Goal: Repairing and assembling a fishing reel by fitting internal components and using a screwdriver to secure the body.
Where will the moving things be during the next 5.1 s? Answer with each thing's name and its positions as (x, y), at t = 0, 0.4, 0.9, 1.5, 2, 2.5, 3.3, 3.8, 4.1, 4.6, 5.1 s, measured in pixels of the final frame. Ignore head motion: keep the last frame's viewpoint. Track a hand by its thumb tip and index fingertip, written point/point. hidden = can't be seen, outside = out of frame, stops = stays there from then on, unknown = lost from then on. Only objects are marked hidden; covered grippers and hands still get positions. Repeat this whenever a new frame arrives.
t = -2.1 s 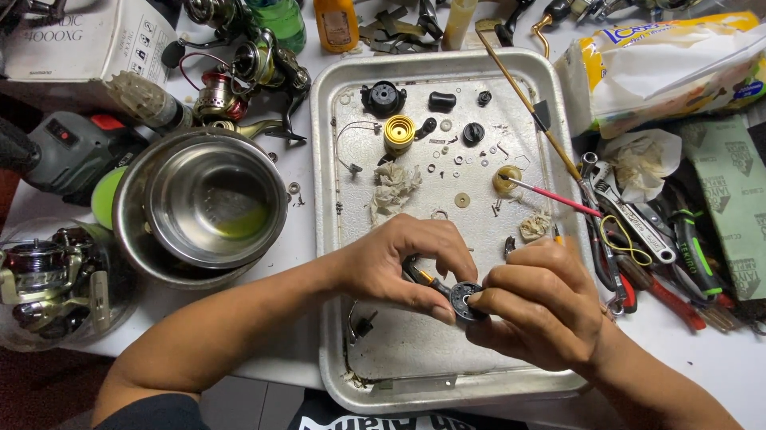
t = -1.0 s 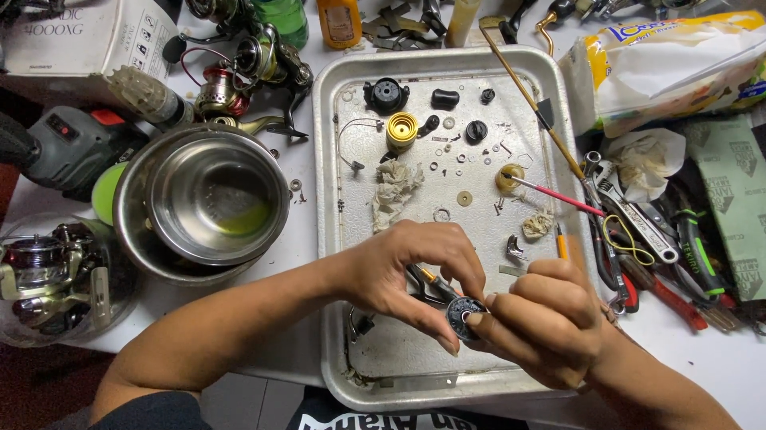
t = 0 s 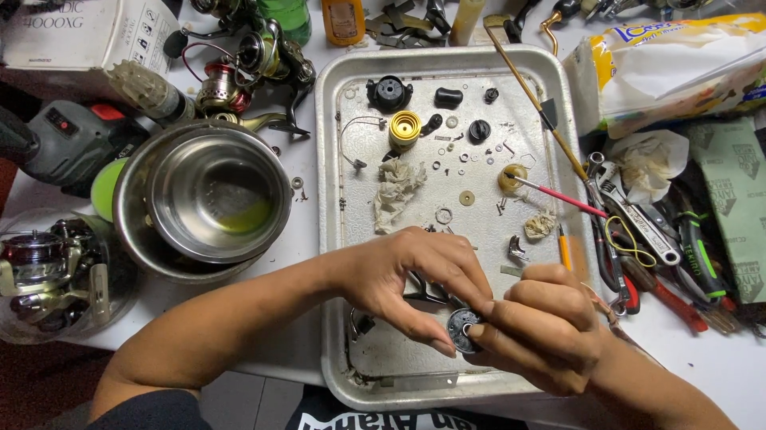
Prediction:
black round reel clutch: (467, 330) (466, 322) (463, 311) (464, 307) (471, 275) (469, 248) (467, 236) (474, 215) (472, 214) (472, 222) (473, 255)
left hand: (446, 356)/(489, 314) (452, 344)/(491, 310) (453, 351)/(476, 298) (461, 344)/(479, 296) (468, 280)/(466, 276) (468, 237)/(474, 271) (466, 215)/(460, 236) (451, 187)/(482, 193) (456, 204)/(469, 184) (454, 198)/(473, 194) (455, 221)/(465, 213)
right hand: (475, 344)/(480, 323) (471, 339)/(476, 317) (469, 328)/(473, 306) (468, 326)/(476, 300) (466, 284)/(473, 262) (483, 241)/(471, 246) (478, 233)/(467, 227) (487, 217)/(480, 201) (483, 215)/(479, 195) (486, 222)/(477, 201) (492, 254)/(475, 236)

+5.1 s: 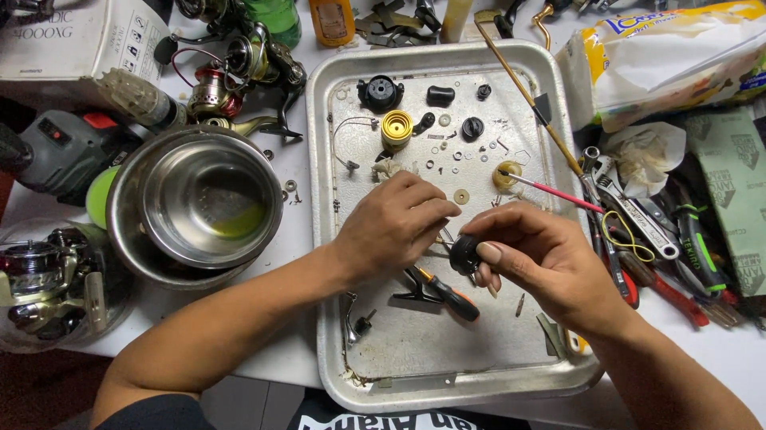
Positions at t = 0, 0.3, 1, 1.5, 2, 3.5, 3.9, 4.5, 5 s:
black round reel clutch: (464, 253) (467, 251) (462, 265) (462, 272) (459, 269) (453, 228) (450, 204) (636, 266) (450, 141)
left hand: (447, 219)/(457, 211) (433, 240)/(465, 192) (448, 280)/(476, 244) (446, 288)/(474, 252) (439, 281)/(470, 247) (450, 255)/(465, 200) (443, 214)/(459, 186) (456, 232)/(448, 181) (441, 202)/(434, 202)
right hand: (483, 252)/(466, 234) (488, 254)/(471, 230) (485, 276)/(498, 225) (496, 274)/(503, 224) (526, 212)/(512, 241) (487, 236)/(489, 225) (471, 216)/(484, 175) (627, 296)/(677, 242) (515, 214)/(526, 190)

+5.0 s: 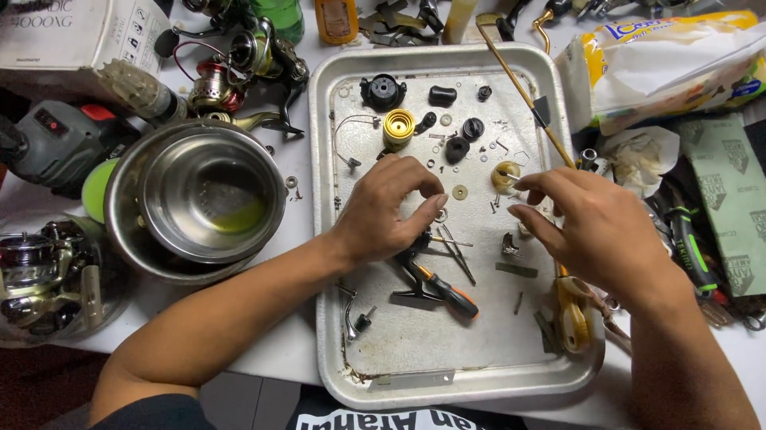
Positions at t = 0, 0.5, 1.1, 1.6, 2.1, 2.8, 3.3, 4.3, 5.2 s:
black round reel clutch: (456, 149) (456, 149) (456, 149) (456, 149) (456, 149) (456, 149) (456, 149) (464, 229) (503, 244)
left hand: (445, 200)/(437, 200) (450, 220)/(440, 216) (438, 208)/(416, 204) (437, 223)/(421, 214) (441, 219)/(415, 217) (419, 227)/(414, 219) (423, 232)/(409, 229) (437, 229)/(444, 201) (444, 240)/(452, 223)
right hand: (516, 214)/(527, 191) (468, 206)/(479, 203) (475, 184)/(481, 184) (473, 193)/(479, 188) (471, 209)/(478, 206) (433, 347)/(423, 337) (412, 330)/(415, 316) (466, 250)/(470, 210) (498, 267)/(512, 220)

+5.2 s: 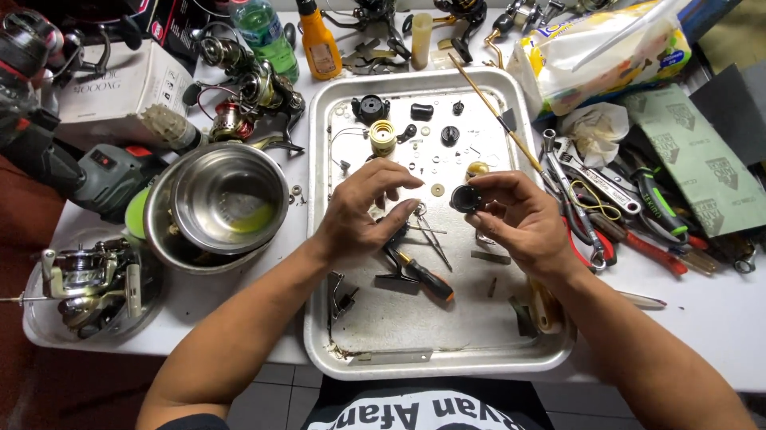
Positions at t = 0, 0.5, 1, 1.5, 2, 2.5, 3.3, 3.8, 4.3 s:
black round reel clutch: (466, 198) (465, 199) (463, 196) (460, 200) (432, 206) (437, 217) (433, 229) (435, 227) (431, 219)
black fishing reel body: (393, 247) (383, 258) (368, 262) stops
left hand: (415, 201)/(418, 183) (401, 236)/(396, 236) (400, 216)/(432, 194) (394, 192)/(410, 180) (422, 221)/(426, 191) (429, 231)/(431, 201) (434, 241)/(439, 215) (439, 246)/(436, 211) (432, 237)/(432, 206)
right hand: (465, 219)/(470, 178) (466, 217)/(473, 177) (462, 215)/(470, 180) (460, 218)/(466, 181) (437, 223)/(433, 183) (439, 233)/(439, 201) (441, 232)/(436, 219) (439, 234)/(437, 212) (433, 227)/(434, 203)

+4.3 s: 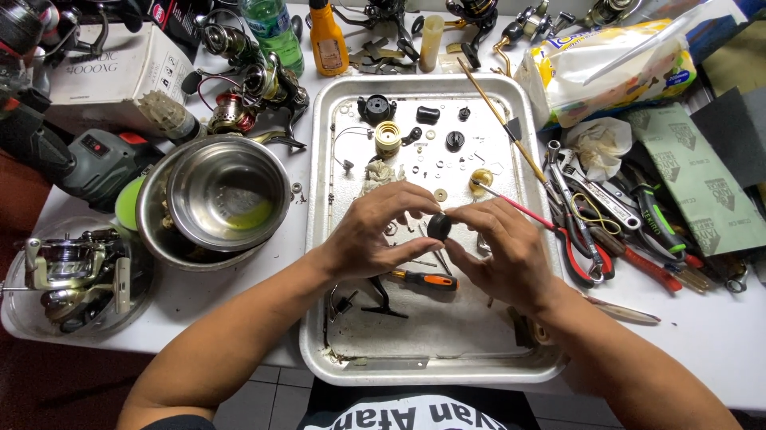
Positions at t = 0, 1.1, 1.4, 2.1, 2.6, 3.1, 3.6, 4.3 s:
black round reel clutch: (438, 226) (426, 200) (413, 184) (389, 165) hidden hidden hidden hidden
white tissue sheet: (628, 60) (628, 60) (628, 60) (628, 60) (628, 60) (602, 53) (410, 232) (426, 222)
left hand: (438, 244)/(439, 212) (421, 216)/(431, 185) (410, 192)/(420, 175) (388, 167)/(401, 145) (380, 162)/(377, 175) (411, 194)/(420, 159) (423, 241)/(429, 241) (423, 227)/(420, 228)
right hand: (440, 233)/(444, 210) (503, 181)/(483, 186) (520, 179)/(512, 152) (645, 132)/(648, 134) (652, 52)/outside (726, 26)/(709, 26) (437, 247)/(417, 221) (444, 235)/(442, 205)

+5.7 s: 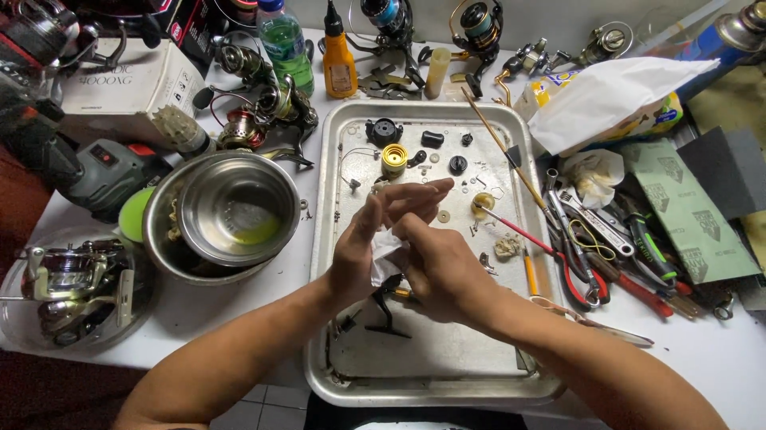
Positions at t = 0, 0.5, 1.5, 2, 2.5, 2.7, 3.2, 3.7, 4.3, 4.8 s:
black round reel clutch: hidden hidden (406, 226) (379, 238) (393, 248) (399, 256) (440, 242) (412, 211) (417, 215) (422, 223)
orange and black screwdriver: (405, 294) (405, 294) (405, 294) (405, 294) (405, 294) (405, 294) (405, 294) (424, 298) (496, 240) (490, 240)
white tissue sheet: (385, 256) (391, 247) (428, 235) (563, 170) (575, 191) stops
left hand: (365, 193)/(429, 187) (365, 188)/(420, 166) (423, 227)/(420, 225) (359, 178)/(418, 174) (365, 192)/(427, 182) (379, 207)/(428, 181) (446, 264)/(454, 217) (429, 227)/(416, 197) (431, 237)/(424, 199) (435, 246)/(427, 207)
right hand: (397, 257)/(397, 241) (403, 250)/(394, 239) (450, 235)/(441, 226) (590, 161)/(584, 150) (405, 267)/(408, 230) (400, 269)/(393, 237) (455, 240)/(425, 250) (445, 299)/(444, 290) (503, 259)/(509, 244) (506, 256)/(499, 246)

